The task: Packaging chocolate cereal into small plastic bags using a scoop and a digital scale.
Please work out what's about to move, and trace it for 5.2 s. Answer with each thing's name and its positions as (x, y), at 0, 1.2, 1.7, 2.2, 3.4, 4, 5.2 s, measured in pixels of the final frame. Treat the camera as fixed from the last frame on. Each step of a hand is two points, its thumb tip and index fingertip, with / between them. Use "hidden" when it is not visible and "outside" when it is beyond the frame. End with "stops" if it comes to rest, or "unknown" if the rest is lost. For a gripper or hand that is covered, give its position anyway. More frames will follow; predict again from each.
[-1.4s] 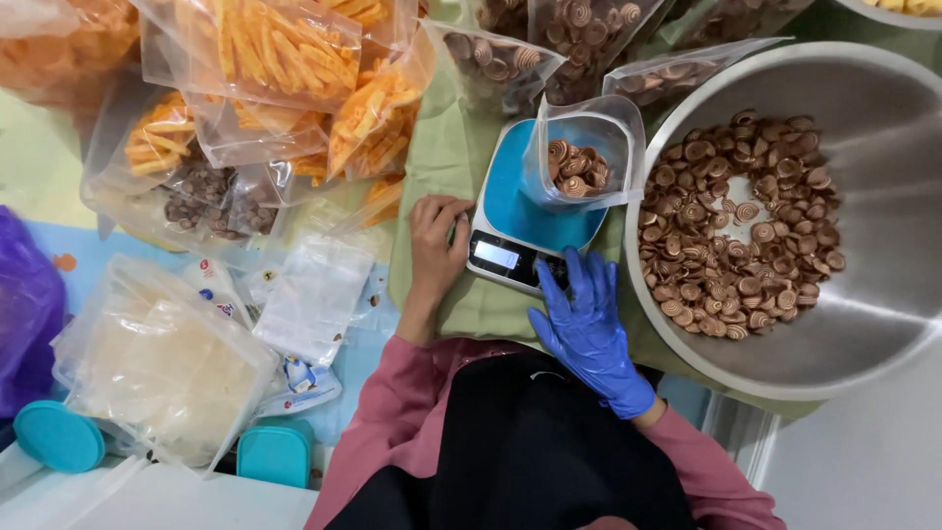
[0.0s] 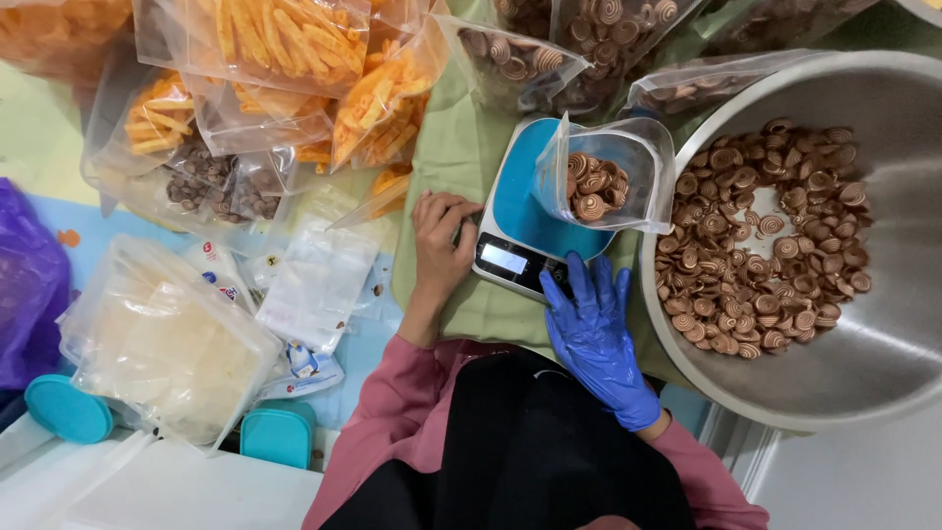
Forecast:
clear zip bag of chocolate cereal: (599, 183) (599, 183) (599, 183) (599, 183) (599, 183) (599, 183) (672, 230)
handful of chocolate cereal pieces: hidden hidden hidden hidden hidden (708, 280) (839, 275)
left hand: (465, 217)/(480, 208) (464, 217)/(479, 208) (464, 218)/(479, 209) (465, 217)/(480, 210) (468, 217)/(481, 212) (570, 259)/(491, 154) (579, 245)/(633, 171)
right hand: (551, 306)/(536, 273) (544, 310)/(551, 273) (539, 313)/(541, 275) (538, 314)/(540, 275) (719, 306)/(719, 250) (703, 296)/(694, 271) (808, 292)/(799, 241)

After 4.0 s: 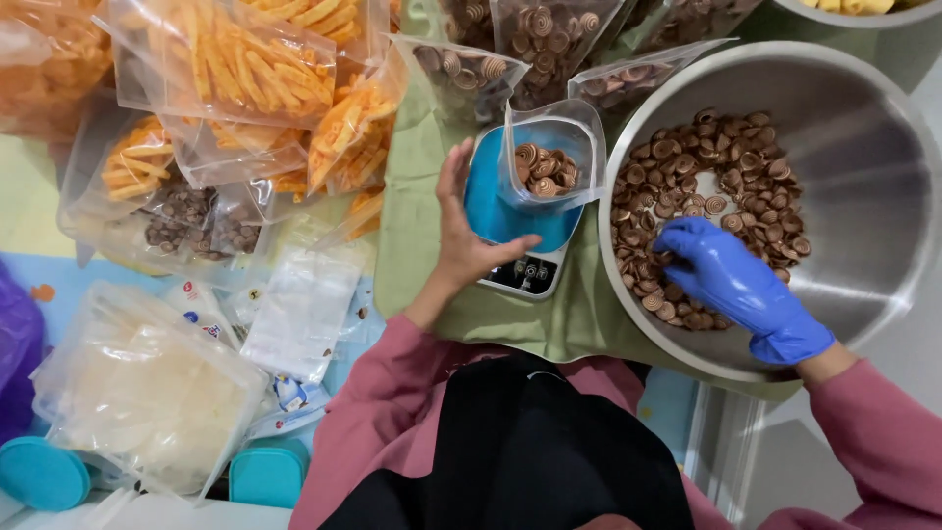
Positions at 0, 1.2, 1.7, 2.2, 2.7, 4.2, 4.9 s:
clear zip bag of chocolate cereal: (548, 165) (620, 201) (632, 194) (542, 166) (537, 169) (569, 175) (756, 214)
handful of chocolate cereal pieces: (667, 256) (756, 210) (728, 195) hidden hidden hidden hidden
left hand: (536, 241)/(454, 150) (544, 229)/(579, 152) (550, 228)/(585, 150) (566, 215)/(547, 161) (557, 205)/(507, 146) (563, 240)/(552, 182) (746, 238)/(776, 138)
right hand: (665, 271)/(654, 250) (733, 228)/(720, 187) (721, 224)/(718, 166) (795, 185)/(795, 154) (776, 182)/(770, 164) (652, 219)/(659, 176) (689, 260)/(708, 270)

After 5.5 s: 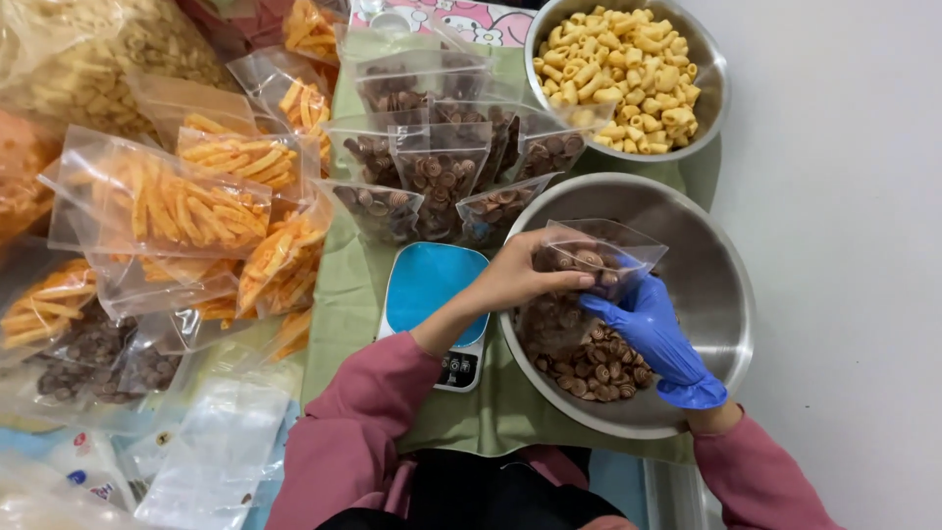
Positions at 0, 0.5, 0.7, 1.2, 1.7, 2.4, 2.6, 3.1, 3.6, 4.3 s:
clear zip bag of chocolate cereal: (578, 283) (561, 290) (558, 286) (558, 287) (556, 285) (557, 289) (558, 294) (559, 295) (571, 302) (570, 301)
left hand: (592, 286)/(595, 241) (565, 264)/(577, 257) (548, 261)/(551, 253) (547, 256)/(548, 259) (540, 261)/(537, 263) (557, 263)/(538, 268) (560, 276)/(555, 272) (564, 270)/(549, 279) (577, 294)/(574, 293) (581, 297)/(581, 298)
right hand: (554, 292)/(592, 288) (585, 282)/(592, 258) (598, 276)/(607, 259) (603, 272)/(612, 260) (606, 270)/(613, 269) (605, 286)/(617, 274) (596, 285)/(607, 276) (581, 296)/(600, 273) (577, 299)/(592, 288) (585, 303)/(590, 296)

